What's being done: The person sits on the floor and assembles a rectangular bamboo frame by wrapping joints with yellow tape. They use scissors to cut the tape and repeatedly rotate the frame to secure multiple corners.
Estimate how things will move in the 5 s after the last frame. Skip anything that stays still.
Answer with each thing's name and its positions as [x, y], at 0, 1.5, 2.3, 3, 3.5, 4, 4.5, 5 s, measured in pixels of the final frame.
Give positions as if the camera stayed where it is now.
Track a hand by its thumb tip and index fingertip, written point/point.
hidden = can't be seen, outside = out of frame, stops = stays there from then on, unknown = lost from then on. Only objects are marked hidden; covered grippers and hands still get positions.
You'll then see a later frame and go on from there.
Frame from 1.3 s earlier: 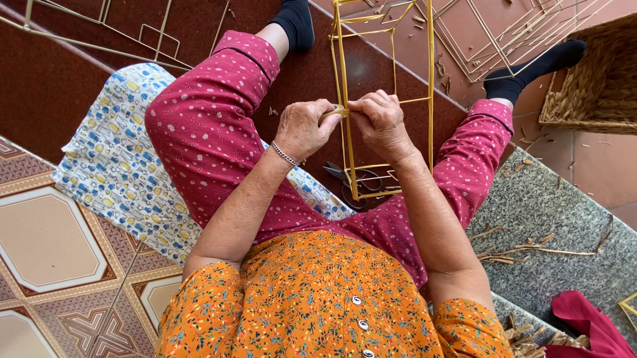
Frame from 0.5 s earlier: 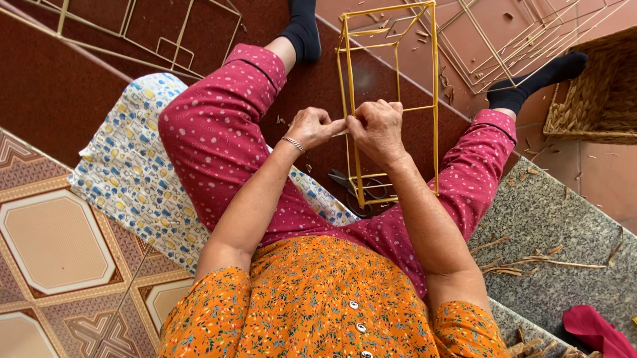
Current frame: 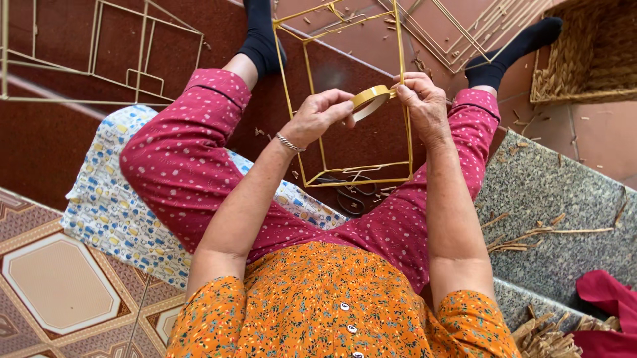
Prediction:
roll of yellow tape: [370, 102] [252, 120] [254, 115] [254, 118] hidden hidden hidden [275, 125]
left hand: [348, 106]/[356, 105] [303, 109]/[283, 103] [299, 106]/[297, 108] [303, 107]/[295, 103] [307, 108]/[295, 105] [301, 104]/[297, 103] [291, 108]/[283, 85] [287, 110]/[282, 107]
right hand: [399, 88]/[395, 87] [404, 98]/[409, 91] [389, 100]/[393, 99] [311, 104]/[318, 106] [367, 106]/[381, 100] [388, 105]/[397, 93] [296, 106]/[300, 105] [294, 106]/[299, 110]

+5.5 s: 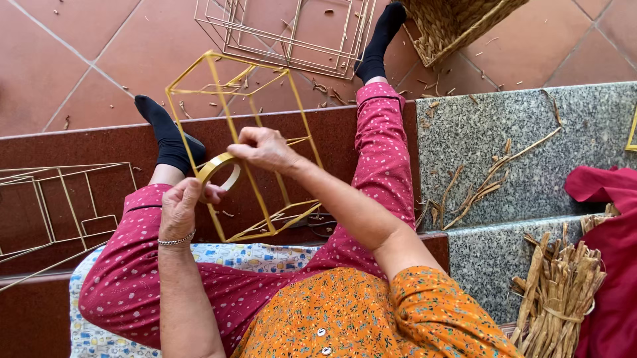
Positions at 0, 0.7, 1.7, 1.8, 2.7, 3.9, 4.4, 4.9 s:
yellow-taped rectangular frame: [247, 145] [266, 142] [262, 144] [261, 143] [252, 150] [243, 151] [262, 143] [260, 144]
roll of yellow tape: [219, 173] [263, 162] hidden hidden hidden hidden hidden hidden
left hand: [194, 181]/[212, 191] [255, 159]/[258, 165] [224, 170]/[205, 171] [223, 170]/[206, 171] [212, 179]/[210, 171] [207, 183]/[204, 173] [222, 168]/[219, 165] [215, 162]/[211, 165]
right hand: [236, 151]/[245, 153] [294, 140]/[295, 142] [290, 141]/[292, 137] [290, 142]/[292, 137] [440, 59]/[435, 57] [461, 39]/[462, 43] [305, 140]/[306, 134] [294, 144]/[291, 141]

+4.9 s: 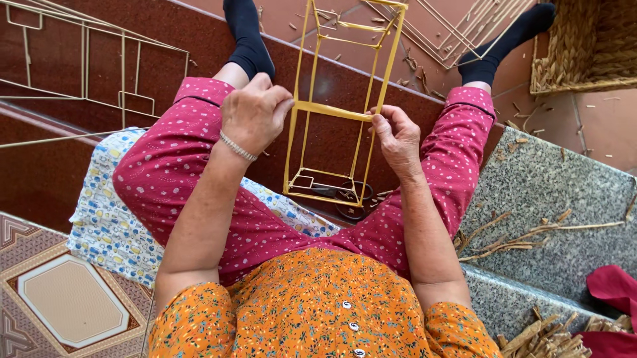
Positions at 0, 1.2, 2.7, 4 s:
yellow-taped rectangular frame: [343, 102] [348, 109] [333, 84] [335, 89]
roll of yellow tape: hidden [248, 99] [257, 126] [300, 124]
black scissors: [340, 194] [340, 194] [340, 194] [345, 179]
left hand: [293, 101]/[287, 102] [294, 98]/[300, 95] [318, 96]/[302, 101] [302, 110]/[295, 95]
right hand: [375, 118]/[372, 113] [374, 125]/[387, 119] [350, 192]/[355, 181] [352, 190]/[353, 177]

